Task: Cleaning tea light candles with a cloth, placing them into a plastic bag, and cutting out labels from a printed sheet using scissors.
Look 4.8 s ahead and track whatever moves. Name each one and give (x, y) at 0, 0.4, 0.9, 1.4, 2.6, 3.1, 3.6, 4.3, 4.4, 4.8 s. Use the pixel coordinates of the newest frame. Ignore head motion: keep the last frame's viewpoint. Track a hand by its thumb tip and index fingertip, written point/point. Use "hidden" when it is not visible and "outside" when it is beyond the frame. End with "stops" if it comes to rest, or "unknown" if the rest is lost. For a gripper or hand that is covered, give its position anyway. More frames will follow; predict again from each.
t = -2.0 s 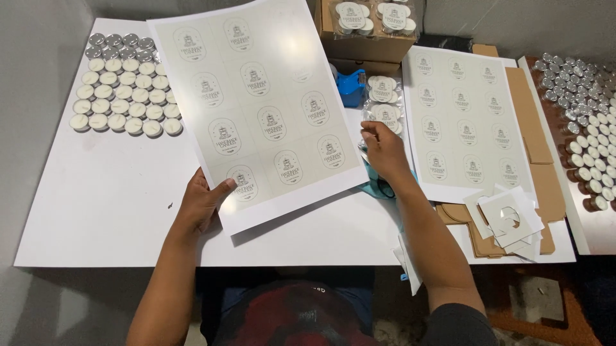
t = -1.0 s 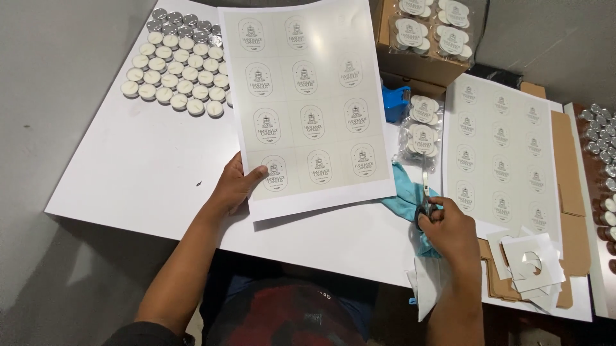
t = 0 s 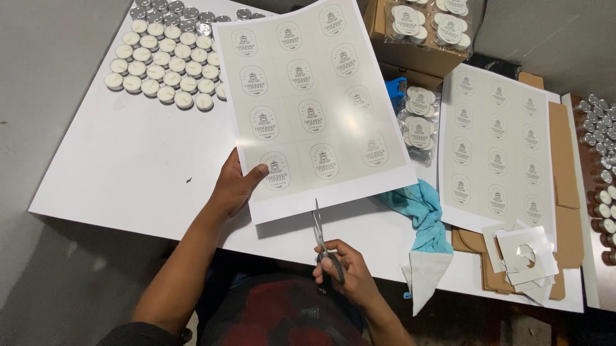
large printed label sheet: (307, 96) (305, 97) (306, 95) (306, 94) (306, 99) (305, 100) (305, 101) (311, 110) stops
dark-handled scissors: (322, 245) (317, 234) (317, 232) (316, 233) (315, 229) (314, 230) (313, 230) (316, 224) stops
left hand: (267, 164)/(261, 142) (267, 167)/(261, 144) (266, 166)/(260, 142) (266, 166)/(260, 142) (268, 171)/(261, 149) (266, 170)/(260, 152) (267, 171)/(260, 154) (276, 181)/(267, 161) stops
right hand: (321, 260)/(315, 252) (314, 245)/(309, 237) (314, 245)/(309, 234) (312, 246)/(309, 235) (311, 244)/(308, 229) (307, 244)/(309, 228) (305, 246)/(309, 229) (310, 235)/(313, 228) stops

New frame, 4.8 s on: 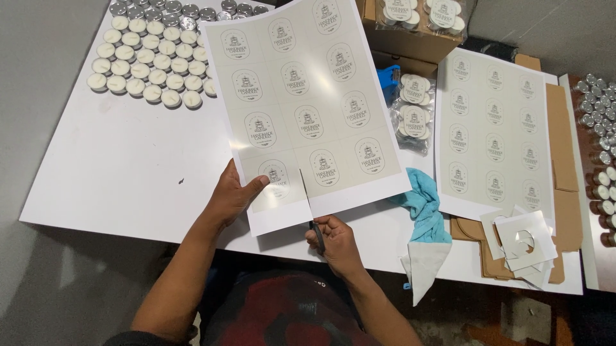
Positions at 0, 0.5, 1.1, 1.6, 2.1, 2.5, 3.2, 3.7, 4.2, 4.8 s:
large printed label sheet: (302, 101) (311, 112) (315, 108) (315, 109) (313, 109) (313, 108) (313, 107) (315, 113) (316, 114) (319, 121)
dark-handled scissors: (313, 219) (316, 218) (319, 225) (319, 225) (317, 226) (320, 228) (336, 263) (333, 229) (328, 232) (318, 207)
left hand: (270, 176)/(261, 156) (274, 183)/(266, 161) (276, 185)/(269, 163) (275, 185)/(268, 163) (265, 162)/(266, 148) (266, 164)/(264, 146) (269, 161)/(266, 144) (271, 168)/(271, 150) (273, 170)/(270, 161) (276, 177)/(273, 164)
right hand: (305, 232)/(311, 223) (307, 230)/(313, 228) (298, 231)/(309, 207) (298, 222)/(308, 214) (309, 238)/(314, 234) (304, 234)/(305, 222) (332, 283)/(328, 266) (336, 247)/(321, 217) (311, 236)/(308, 217) (306, 221)/(303, 205)

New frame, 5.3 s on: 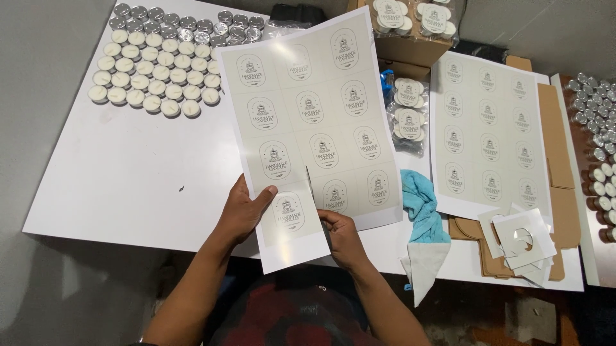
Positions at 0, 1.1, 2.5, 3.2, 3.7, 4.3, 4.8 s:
large printed label sheet: (316, 130) (317, 129) (238, 62) (282, 119) (284, 118) (290, 116) (291, 116)
dark-handled scissors: (318, 213) (319, 213) (372, 217) (390, 190) (390, 214) (325, 237) (326, 220)
left hand: (274, 185)/(271, 172) (274, 185)/(271, 173) (235, 145)/(217, 119) (288, 187)/(281, 181) (312, 184)/(313, 193) stops
right hand: (307, 226)/(305, 210) (307, 224)/(304, 211) (363, 236)/(359, 224) (367, 194)/(374, 188) (369, 217)/(375, 207) (314, 250)/(314, 239) (315, 230)/(315, 221)

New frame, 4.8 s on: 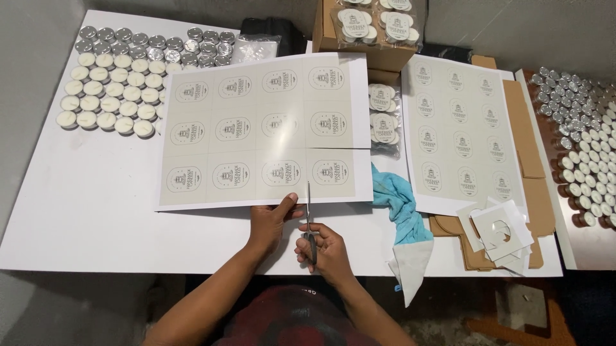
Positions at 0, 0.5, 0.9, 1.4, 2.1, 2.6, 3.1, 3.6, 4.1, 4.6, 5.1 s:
dark-handled scissors: (309, 229) (310, 228) (310, 229) (309, 228) (313, 222) stops
left hand: (295, 195)/(296, 201) (296, 195)/(299, 199) (296, 194)/(297, 198) (295, 195)/(296, 198) (299, 206)/(295, 200) (299, 202)/(293, 195) (294, 207)/(289, 201) (297, 212)/(294, 216) stops
right hand: (298, 240)/(298, 230) (300, 241)/(300, 231) (299, 241)/(301, 232) (297, 241)/(298, 230) (299, 232)/(302, 222) (294, 234)/(301, 221) (296, 235)/(313, 211) (300, 229)/(309, 220) (298, 230)/(308, 221) (296, 230)/(312, 223) (297, 230)/(310, 211)

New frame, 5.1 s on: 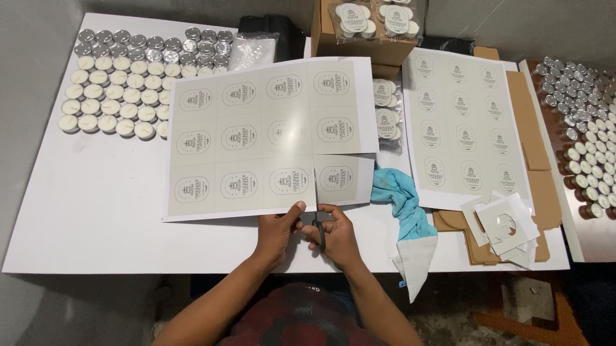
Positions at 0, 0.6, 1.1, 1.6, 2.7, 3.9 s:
dark-handled scissors: (317, 219) (324, 210) (323, 209) (323, 209) (323, 211) (392, 198)
left hand: (301, 209)/(298, 214) (311, 212)/(305, 218) (313, 212)/(304, 217) (313, 211)/(306, 207) (314, 208)/(305, 213) (244, 198)/(227, 193)
right hand: (300, 229)/(313, 210) (312, 216)/(311, 212) (311, 216)/(311, 211) (310, 217)/(313, 211) (309, 218)/(313, 215) (402, 221)/(400, 196)

